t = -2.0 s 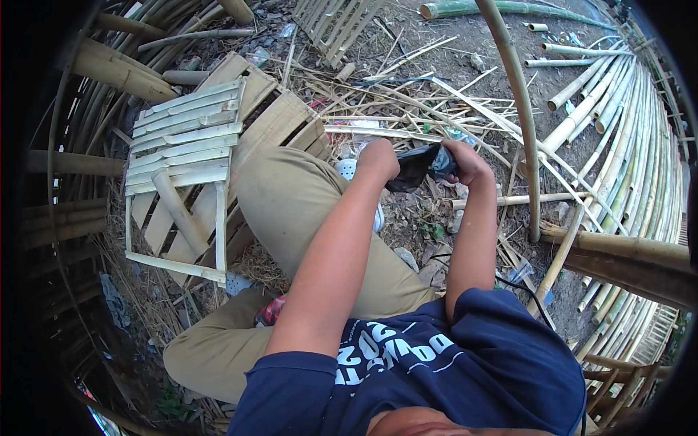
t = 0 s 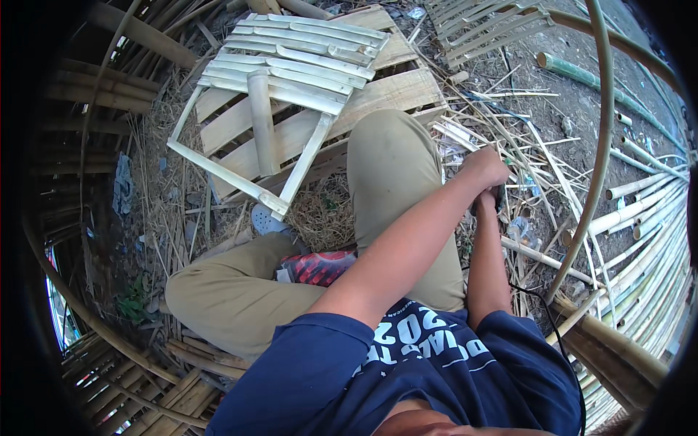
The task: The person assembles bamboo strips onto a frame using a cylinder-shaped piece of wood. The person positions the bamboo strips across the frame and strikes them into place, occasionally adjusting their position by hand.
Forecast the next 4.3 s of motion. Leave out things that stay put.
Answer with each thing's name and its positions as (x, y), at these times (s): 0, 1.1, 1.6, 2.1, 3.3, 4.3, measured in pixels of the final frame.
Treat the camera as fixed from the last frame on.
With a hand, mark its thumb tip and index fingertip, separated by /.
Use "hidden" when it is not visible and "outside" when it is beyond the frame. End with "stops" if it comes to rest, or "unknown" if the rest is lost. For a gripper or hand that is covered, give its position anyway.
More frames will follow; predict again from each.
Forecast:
black plastic bag: (498, 194) (479, 204) (469, 206) (484, 224) hidden hidden
short thick bamboo cylinder: (263, 123) (263, 123) (263, 123) (263, 123) (256, 122) (407, 79)
small nail: hidden hidden hidden (488, 174) (196, 122) (314, 102)
left hand: (493, 175)/(486, 173) (471, 185)/(466, 176) (466, 193)/(462, 183) (489, 179)/(482, 166) (180, 120)/(186, 116) (314, 102)/(313, 97)
right hand: (461, 189)/(462, 180) (457, 197)/(460, 190) (467, 218)/(470, 216) (493, 176)/(493, 179) (260, 147)/(284, 135) (395, 89)/(407, 97)

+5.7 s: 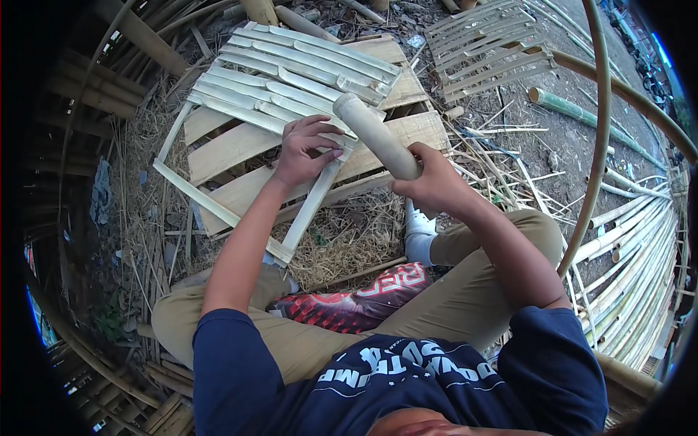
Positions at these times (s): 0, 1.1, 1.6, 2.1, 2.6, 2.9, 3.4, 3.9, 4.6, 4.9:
short thick bamboo cylinder: (378, 138) (375, 167) (373, 167) (375, 165) (379, 165) (380, 158) (381, 161) (363, 145) (364, 95) (369, 94)
left hand: (339, 153)/(337, 148) (337, 158)/(337, 150) (337, 159)/(336, 151) (339, 159)/(335, 153) (339, 158)/(336, 152) (335, 152)/(333, 149) (314, 107)/(312, 83) (314, 108)/(312, 84) (318, 92)/(312, 73) (319, 93)/(313, 71)
right hand: (397, 186)/(405, 160) (408, 206)/(417, 180) (410, 207)/(417, 182) (409, 206)/(416, 183) (409, 207)/(417, 182) (410, 204)/(419, 179) (411, 205)/(419, 176) (361, 185)/(362, 162) (351, 128)/(361, 111) (376, 135)/(384, 115)

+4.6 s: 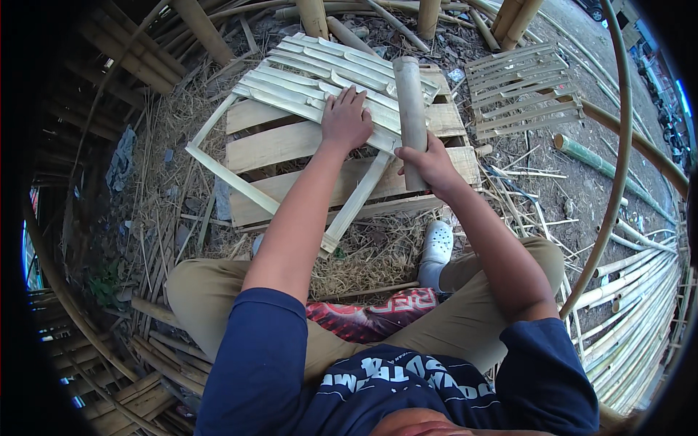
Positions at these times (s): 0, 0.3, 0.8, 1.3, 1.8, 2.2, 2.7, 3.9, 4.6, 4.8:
short thick bamboo cylinder: (412, 122) (416, 122) (419, 160) (421, 154) (452, 129) (409, 171) (419, 164) (421, 164) (417, 163) (424, 150)
right hand: (396, 150)/(405, 136) (417, 162)/(425, 144) (439, 203)/(449, 182) (440, 201)/(452, 185) (440, 188)/(458, 170) (433, 211)/(445, 190) (434, 206)/(447, 192) (431, 206)/(446, 196) (428, 207)/(443, 196) (432, 194)/(449, 183)

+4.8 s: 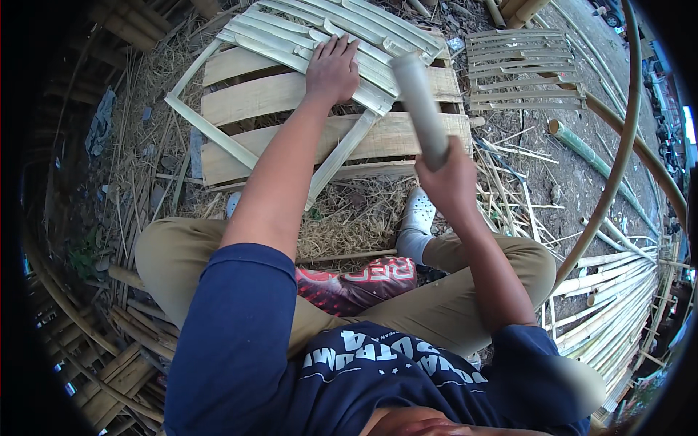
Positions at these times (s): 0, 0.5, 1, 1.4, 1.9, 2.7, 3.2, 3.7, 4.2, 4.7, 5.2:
short thick bamboo cylinder: (421, 111) (412, 124) (398, 134) (412, 127) (411, 125) (418, 128) (428, 115) (410, 130) (414, 126) (456, 105) (407, 130)
right hand: (425, 159)/(445, 150) (421, 172)/(438, 161) (419, 177)/(433, 164) (423, 172)/(440, 160) (424, 172)/(439, 161) (435, 175)/(450, 163) (432, 164)/(450, 155) (430, 176)/(444, 164) (428, 174)/(445, 162) (431, 159)/(451, 149) (419, 176)/(437, 160)

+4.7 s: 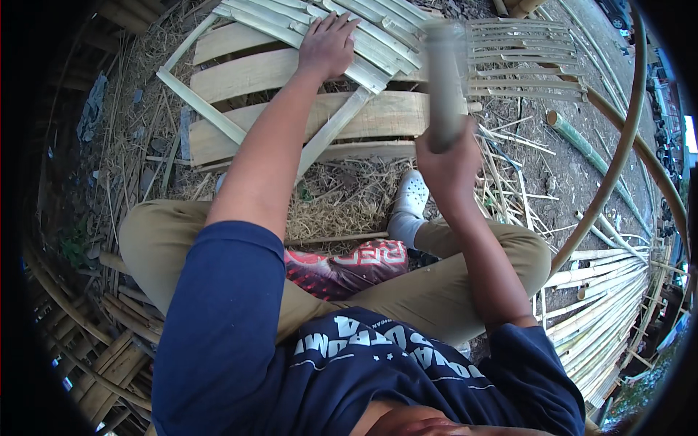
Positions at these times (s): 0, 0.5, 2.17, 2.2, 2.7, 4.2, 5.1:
short thick bamboo cylinder: (445, 85) (394, 111) (443, 91) (399, 108) (404, 97) (474, 70) (397, 90)
bamboo frame with slats: (296, 47) hidden (294, 49) (300, 49) (295, 51) (320, 4) (303, 40)
right hand: (419, 141)/(440, 130) (407, 158)/(425, 142) (416, 141)/(437, 126) (415, 148)/(434, 133) (415, 153)/(432, 141) (464, 122)/(477, 118) (395, 146)/(406, 133)

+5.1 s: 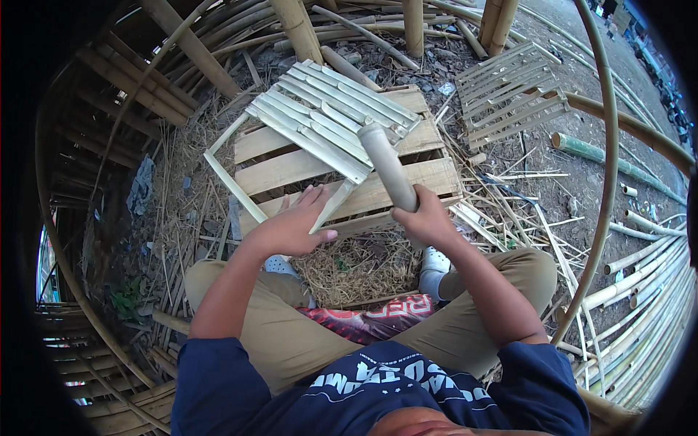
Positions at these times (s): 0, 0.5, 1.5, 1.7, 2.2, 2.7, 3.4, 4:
short thick bamboo cylinder: (388, 167) (300, 191) (226, 197) (230, 197) (232, 196) (238, 208) (260, 213) (270, 186)
bamboo frame with slats: (311, 142) (299, 148) (304, 151) (304, 152) (306, 148) (312, 150) (324, 154) (328, 153)
left hand: (331, 238)/(326, 193) (318, 204)/(312, 194) (229, 190)/(233, 184) (234, 192)/(236, 186) (232, 187)/(234, 182) (242, 202)/(240, 197) (282, 221)/(273, 211) (201, 225)/(191, 177)
right hand: (394, 212)/(405, 200) (328, 232)/(334, 212) (327, 211)/(333, 203) (327, 210)/(332, 204) (334, 196)/(339, 191) (365, 193)/(366, 186) (369, 211)/(397, 204) (296, 230)/(295, 213)

